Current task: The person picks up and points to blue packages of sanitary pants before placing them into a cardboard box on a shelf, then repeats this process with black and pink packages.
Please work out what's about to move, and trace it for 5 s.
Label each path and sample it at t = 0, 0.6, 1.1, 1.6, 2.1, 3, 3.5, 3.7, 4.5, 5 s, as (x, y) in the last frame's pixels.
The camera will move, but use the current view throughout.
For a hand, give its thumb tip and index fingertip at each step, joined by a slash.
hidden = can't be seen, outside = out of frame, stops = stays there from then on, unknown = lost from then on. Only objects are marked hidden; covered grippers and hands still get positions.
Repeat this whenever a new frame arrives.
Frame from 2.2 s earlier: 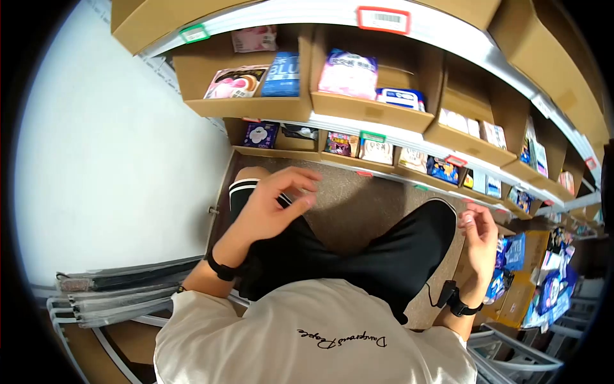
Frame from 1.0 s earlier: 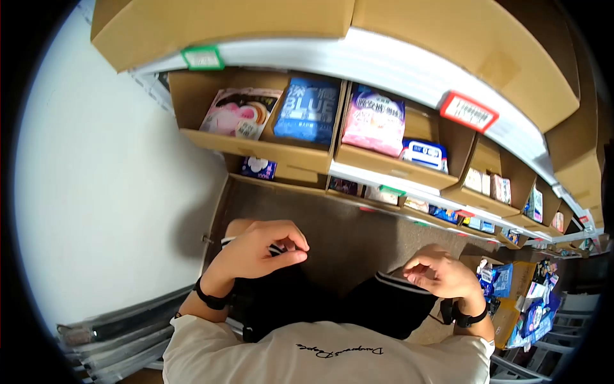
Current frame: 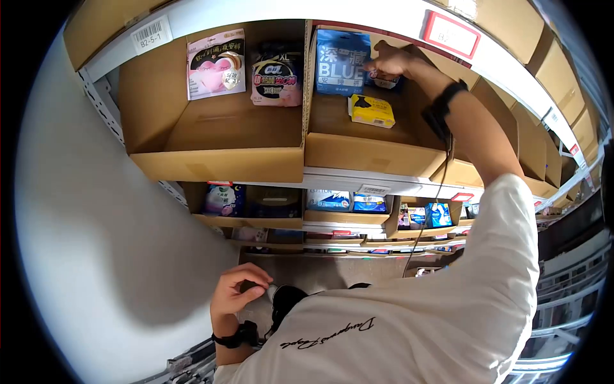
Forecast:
blue sanitary pants package: (342, 62) (352, 62) (372, 187) (336, 208) (225, 253) (271, 217) (358, 67) (354, 57) (341, 70) (342, 67)
left hand: (264, 288)/(265, 284) (278, 274)/(278, 271) (338, 246)/(323, 183) (307, 273)/(286, 212) (213, 291)/(210, 263) (244, 278)/(231, 229) (315, 149)/(314, 128) (313, 148)/(311, 131) (306, 156)/(311, 146) (443, 257)/(445, 258)
right hand: (362, 65)/(373, 51) (376, 43)/(374, 46) (415, 148)/(408, 147) (372, 166)/(368, 162) (279, 247)/(277, 240) (291, 251)/(283, 188) (389, 74)/(383, 43) (368, 61)/(376, 46) (339, 70)/(353, 73) (451, 262)/(444, 259)

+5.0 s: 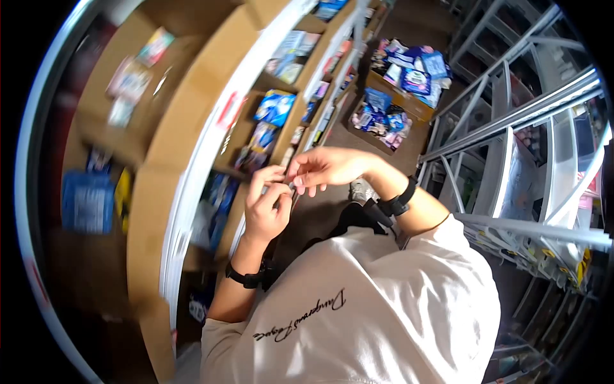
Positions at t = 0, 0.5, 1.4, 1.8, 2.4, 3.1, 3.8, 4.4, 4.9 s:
blue sanitary pants package: (377, 100) (377, 100) (376, 87) (390, 64) (279, 183) (145, 356) (141, 360) (142, 333) (166, 353)
left hand: (287, 185)/(289, 186) (365, 125)/(367, 124) (352, 129)/(353, 127) (354, 72)/(348, 74) (230, 224)/(236, 188) outside/(169, 372) outside/(160, 375) (155, 364)/(146, 347) (181, 382)/(171, 366)
right hand: (302, 175)/(297, 176) (388, 112)/(391, 111) (383, 92)/(382, 90) (412, 58)/(409, 63) (267, 138)/(243, 125) (125, 370)/(120, 346) (149, 376)/(126, 351) (88, 280)/(80, 242) (83, 206)/(83, 192)

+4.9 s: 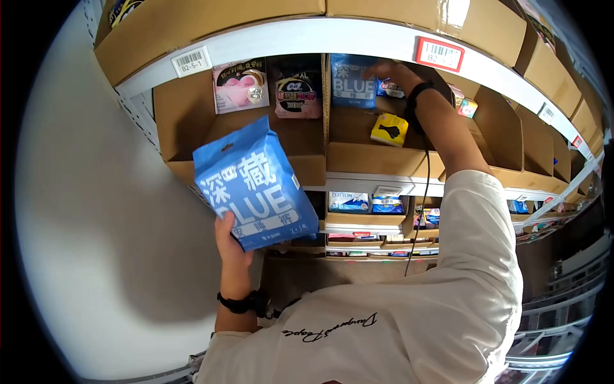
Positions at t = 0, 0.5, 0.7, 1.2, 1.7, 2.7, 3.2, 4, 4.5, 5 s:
blue sanitary pants package: (353, 80) (374, 85) (419, 122) (463, 200) (469, 180) (404, 156) (396, 155) (394, 155) (397, 152) (395, 173)
blue sanitary pants package: (255, 186) (277, 179) (313, 178) (400, 199) (396, 183) (404, 219) (396, 221) (409, 223) (415, 220) (396, 238)
left hand: (225, 211)/(235, 192) (252, 201)/(259, 182) (288, 198)/(294, 179) (381, 202)/(382, 185) (381, 185)/(377, 167) (376, 168)/(391, 162) (380, 172)/(379, 159) (376, 174)/(385, 161) (376, 172)/(388, 158) (352, 187)/(369, 176)
right hand: (361, 74)/(367, 72) (386, 66)/(394, 59) (455, 110)/(455, 106) (502, 181)/(494, 182) (487, 200)/(497, 171) (430, 179)/(445, 161) (412, 223)/(421, 200) (441, 224)/(452, 200) (398, 259)/(395, 242) (435, 190)/(425, 175)

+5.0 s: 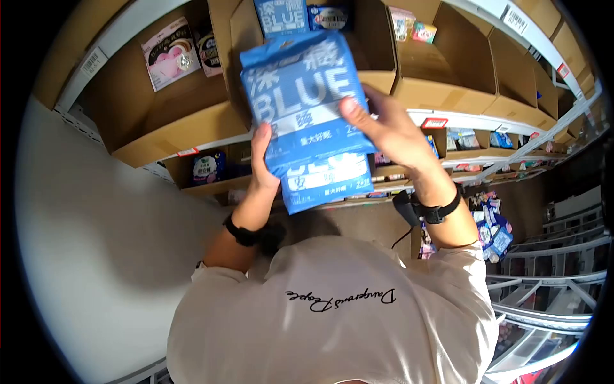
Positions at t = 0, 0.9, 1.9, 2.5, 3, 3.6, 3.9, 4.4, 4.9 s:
blue sanitary pants package: (306, 99) (282, 19) (287, 13) stops
blue sanitary pants package: (324, 175) (208, 174) (196, 159) (293, 144) (435, 139) (482, 125) (493, 118) (502, 112) (518, 109)
left hand: (256, 124)/(281, 108) (184, 174)/(182, 163) (167, 155)/(167, 141) (247, 129)/(245, 111) (417, 112)/(408, 98) (474, 97)/(469, 88) (474, 91)/(469, 82) (500, 125)/(485, 89) (517, 101)/(505, 91)
right hand: (339, 105)/(345, 94) (288, 21)/(304, 17) (217, 164)/(187, 109) (401, 157)/(402, 81) (504, 157)/(516, 111) (519, 136)/(524, 115) (513, 126)/(520, 102) (530, 118)/(537, 100) (541, 139)/(547, 116)

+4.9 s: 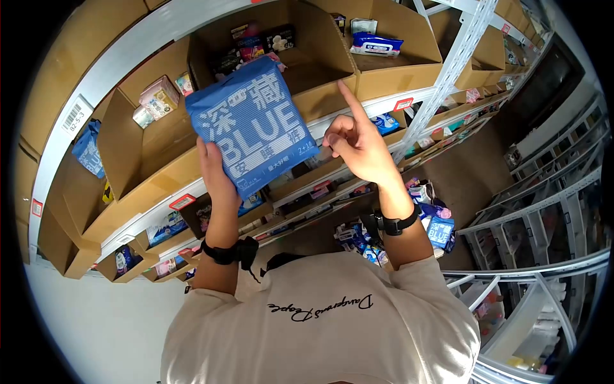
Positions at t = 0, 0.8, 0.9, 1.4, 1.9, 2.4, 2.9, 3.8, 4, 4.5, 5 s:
blue sanitary pants package: (251, 127) (338, 124) (346, 137) (330, 189) (284, 206) (221, 237) (192, 255) (162, 281) (150, 288) (137, 307) (151, 309)
left hand: (205, 139)/(212, 123) (292, 120)/(302, 109) (304, 129)/(313, 120) (307, 179)/(311, 175) (259, 202)/(264, 195) (197, 235)/(206, 225) (173, 257)/(181, 246) (146, 285)/(150, 276) (136, 293)/(140, 284) (126, 314)/(130, 306) (141, 317)/(145, 309)
right hand: (333, 139)/(341, 85) (415, 138)/(430, 102) (415, 146)/(428, 110) (391, 185)/(399, 159) (343, 195)/(347, 167) (280, 217)/(291, 186) (234, 243)/(239, 211) (180, 270)/(175, 243) (161, 270)/(156, 246) (144, 293)/(132, 275) (152, 300)/(143, 283)

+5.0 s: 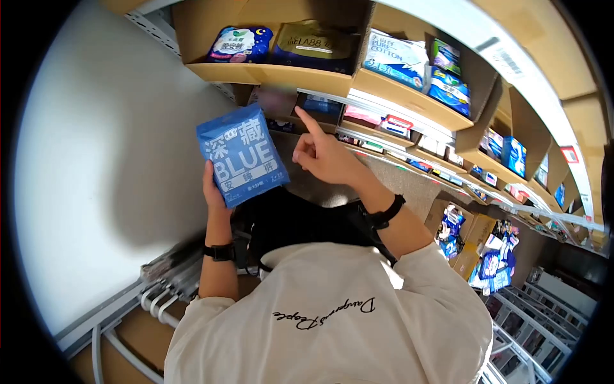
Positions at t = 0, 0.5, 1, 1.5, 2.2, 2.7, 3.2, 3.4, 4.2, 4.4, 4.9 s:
blue sanitary pants package: (242, 156) (258, 147) (262, 160) (259, 163) (311, 204) (313, 221) (319, 219) (307, 217) (287, 139) (289, 139) (286, 144)
blue sanitary pants package: (321, 106) (321, 106) (321, 106) (304, 99) (312, 201) (312, 220) (315, 213) (308, 205) (298, 92) (306, 75) (318, 67)
left hand: (206, 159)/(223, 148) (236, 153)/(245, 144) (236, 168)/(246, 157) (236, 170)/(246, 159) (278, 190)/(298, 172) (293, 204)/(308, 183) (293, 206)/(306, 183) (286, 201)/(295, 179) (283, 135)/(276, 113) (287, 133)/(285, 115) (284, 141)/(283, 121)
right hand: (299, 155)/(301, 107) (302, 161)/(303, 131) (317, 104)/(316, 90) (316, 97)/(316, 85) (327, 205)/(320, 205) (323, 222)/(311, 225) (339, 224)/(337, 222) (312, 221)/(300, 214) (310, 71)/(312, 69) (315, 55)/(324, 46) (328, 54)/(338, 43)

